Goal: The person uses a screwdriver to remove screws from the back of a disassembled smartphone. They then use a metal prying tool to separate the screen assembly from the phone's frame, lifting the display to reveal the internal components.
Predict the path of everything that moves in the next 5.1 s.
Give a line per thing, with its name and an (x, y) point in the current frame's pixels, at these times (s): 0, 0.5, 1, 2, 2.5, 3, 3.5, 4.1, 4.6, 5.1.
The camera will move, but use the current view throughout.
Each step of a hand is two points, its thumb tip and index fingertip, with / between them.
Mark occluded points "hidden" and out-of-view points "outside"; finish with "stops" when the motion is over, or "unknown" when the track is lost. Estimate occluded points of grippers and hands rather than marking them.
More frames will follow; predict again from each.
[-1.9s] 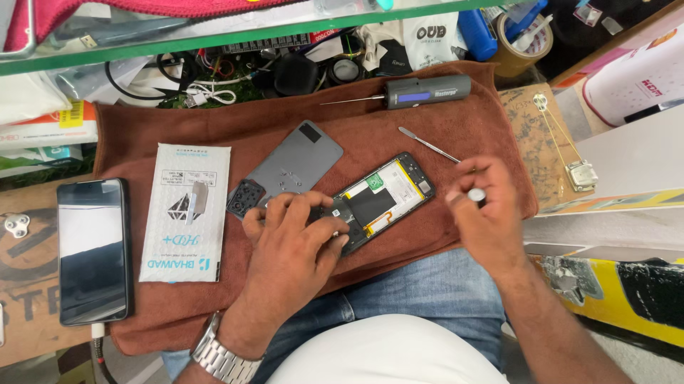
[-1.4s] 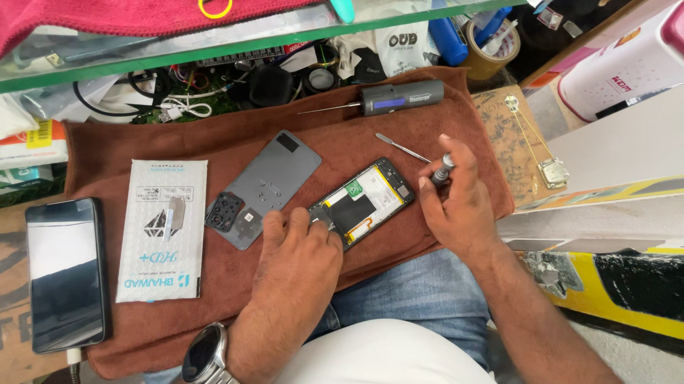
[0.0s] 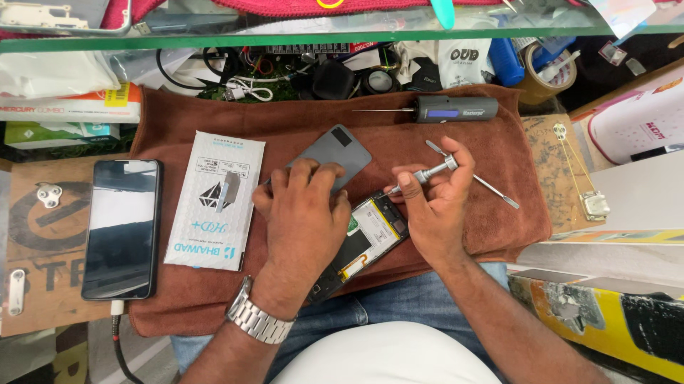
silver precision screwdriver: (423, 175) (385, 187) (370, 184) (391, 186) (407, 178) (388, 183) (394, 175) (399, 178) (418, 183) (412, 190)
left hand: (343, 197)/(339, 174) (342, 204)/(330, 167) (347, 211)/(346, 176) (370, 204)/(365, 196) (335, 186)/(334, 176) (368, 211)/(357, 182) (367, 213)/(358, 179) (369, 211)/(364, 180) (343, 186)/(338, 178) (348, 187)/(335, 164)
right hand: (404, 177)/(440, 142) (369, 199)/(385, 172) (382, 197)/(370, 173) (406, 202)/(404, 181) (409, 182)/(418, 172) (396, 196)/(392, 180) (397, 188)/(396, 161) (415, 196)/(404, 174) (418, 183)/(428, 171) (390, 196)/(411, 191)

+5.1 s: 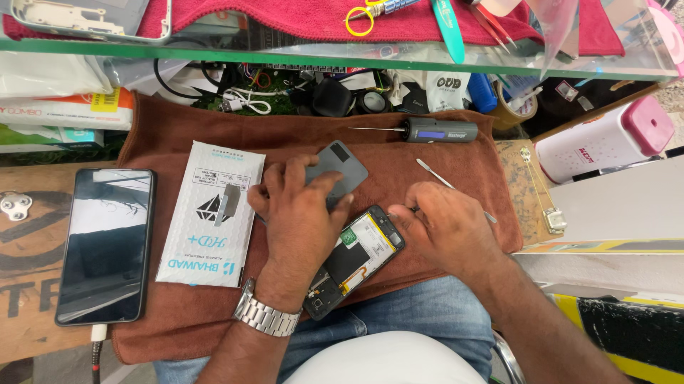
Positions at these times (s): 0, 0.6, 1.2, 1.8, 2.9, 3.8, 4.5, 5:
silver precision screwdriver: (415, 209) (403, 209) (406, 210) (415, 211) (407, 213) (415, 210) (414, 214) (446, 213)
left hand: (349, 205)/(337, 181) (368, 234)/(360, 194) (369, 233)/(366, 199) (375, 232)/(381, 223) (382, 218)/(382, 204) (382, 209)/(384, 202) (381, 228)/(388, 209) (381, 217)/(379, 207)
right hand: (393, 214)/(413, 210) (420, 228)/(406, 202) (427, 230)/(411, 209) (423, 226)/(426, 208) (422, 234)/(412, 206) (410, 214)/(415, 200) (418, 226)/(420, 205) (450, 212)/(471, 202)

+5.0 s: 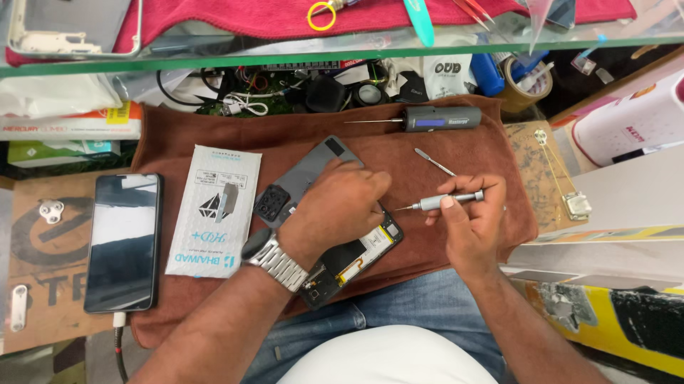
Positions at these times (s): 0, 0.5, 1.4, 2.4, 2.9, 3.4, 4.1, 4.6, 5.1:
silver precision screwdriver: (441, 201) (445, 211) (428, 222) (398, 221) (391, 217) (397, 218) (403, 221) (405, 222) (396, 232)
disassembled smartphone with exposed battery: (348, 256) (364, 263) (361, 274) (339, 255) (342, 257) (325, 258) (338, 254) (343, 251) (335, 261)
left hand: (375, 208)/(372, 199) (333, 202)/(334, 199) (404, 237)/(401, 224) (323, 210)/(322, 190) (364, 236)/(364, 218) (365, 239)/(368, 220) (376, 228)/(364, 224) (382, 229)/(362, 229) (380, 222)/(373, 222)
right hand: (446, 199)/(467, 188) (440, 211)/(463, 196) (405, 237)/(432, 204) (394, 237)/(401, 208) (387, 234)/(391, 201) (425, 229)/(409, 208) (404, 221)/(410, 207) (402, 228)/(415, 221) (394, 244)/(398, 232)

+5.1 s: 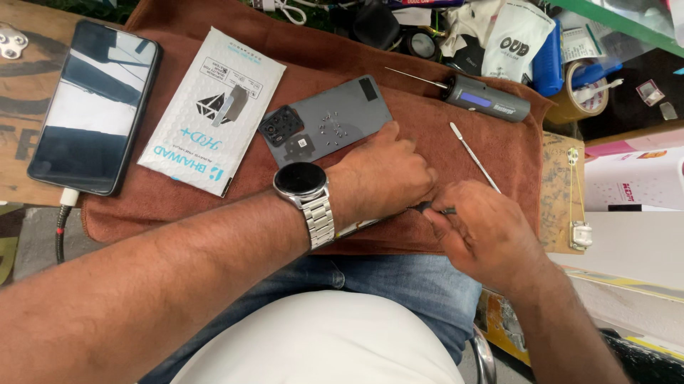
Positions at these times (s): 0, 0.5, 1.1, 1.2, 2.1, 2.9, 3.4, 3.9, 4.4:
silver precision screwdriver: (436, 208) (439, 201) (438, 212) (441, 210) (436, 207) (478, 215) (523, 233) (551, 274) (543, 307)
disassembled smartphone with exposed battery: (353, 214) (350, 214) (346, 214) (346, 214) (345, 200) (350, 193) (386, 199) stops
tiny screw: hidden hidden hidden hidden hidden hidden (435, 208) (449, 231) (468, 260)
left hand: (413, 192)/(405, 190) (401, 195)/(389, 190) (359, 133)/(362, 123) (341, 125)/(347, 104) (392, 218)/(401, 187) (397, 214)/(408, 191) (426, 217)/(422, 210) (456, 244)/(450, 253) (472, 280)/(454, 280)
right hand: (428, 219)/(439, 208) (425, 209)/(435, 201) (437, 223)/(438, 212) (437, 218)/(437, 206) (430, 226)/(449, 203) (480, 219)/(508, 208) (541, 243)/(586, 234) (508, 267)/(515, 250) (469, 286)/(471, 263)

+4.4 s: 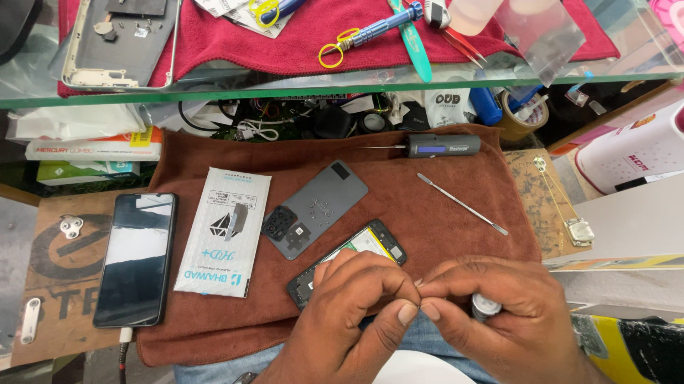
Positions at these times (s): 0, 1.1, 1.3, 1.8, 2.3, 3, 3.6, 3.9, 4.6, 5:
silver precision screwdriver: (484, 306) (487, 326) (477, 322) (454, 313) (464, 311) (463, 315) (498, 267) (480, 220) (442, 244) (434, 254)
tiny screw: (418, 290) (421, 308) (418, 302) (418, 303) (418, 304) (416, 306) hidden hidden hidden hidden
left hand: (415, 306)/(414, 308) (417, 310)/(411, 311) (416, 306)/(407, 302) (408, 309)/(400, 302) (421, 307)/(409, 306) (412, 306)/(408, 310) (340, 250)/(343, 265) (325, 212)/(319, 204) (393, 280)/(387, 251) (389, 274)/(389, 249)
right hand: (429, 309)/(424, 291) (429, 315)/(433, 296) (421, 307)/(428, 293) (416, 304)/(425, 290) (421, 305)/(427, 309) (417, 307)/(423, 307) (487, 252)/(484, 263) (483, 204)/(479, 201) (421, 252)/(453, 217) (414, 261)/(442, 234)

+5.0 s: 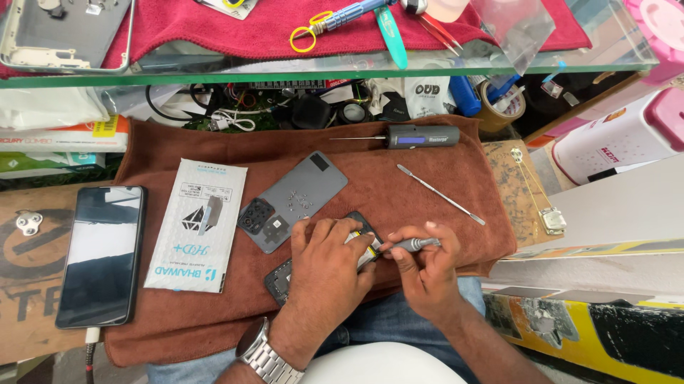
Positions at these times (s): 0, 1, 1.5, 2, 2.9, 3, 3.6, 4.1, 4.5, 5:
silver precision screwdriver: (415, 244) (397, 247) (387, 249) (399, 248) (504, 285) (503, 291) (454, 312) (427, 245) (406, 202) (414, 207)
left hand: (370, 266)/(370, 240) (369, 267)/(370, 235) (370, 267)/(369, 240) (372, 267)/(368, 241) (378, 289)/(376, 285) (382, 303)/(381, 293) (400, 311)/(393, 318) (335, 251)/(334, 245) (300, 227)/(293, 212) (326, 310)/(318, 256)
right hand: (394, 252)/(422, 224) (389, 261)/(381, 239) (411, 270)/(395, 240) (420, 266)/(411, 246) (527, 279)/(544, 275) (491, 279)/(494, 267) (405, 320)/(412, 315) (420, 253)/(413, 263) (395, 200)/(400, 192) (403, 211)/(415, 191)

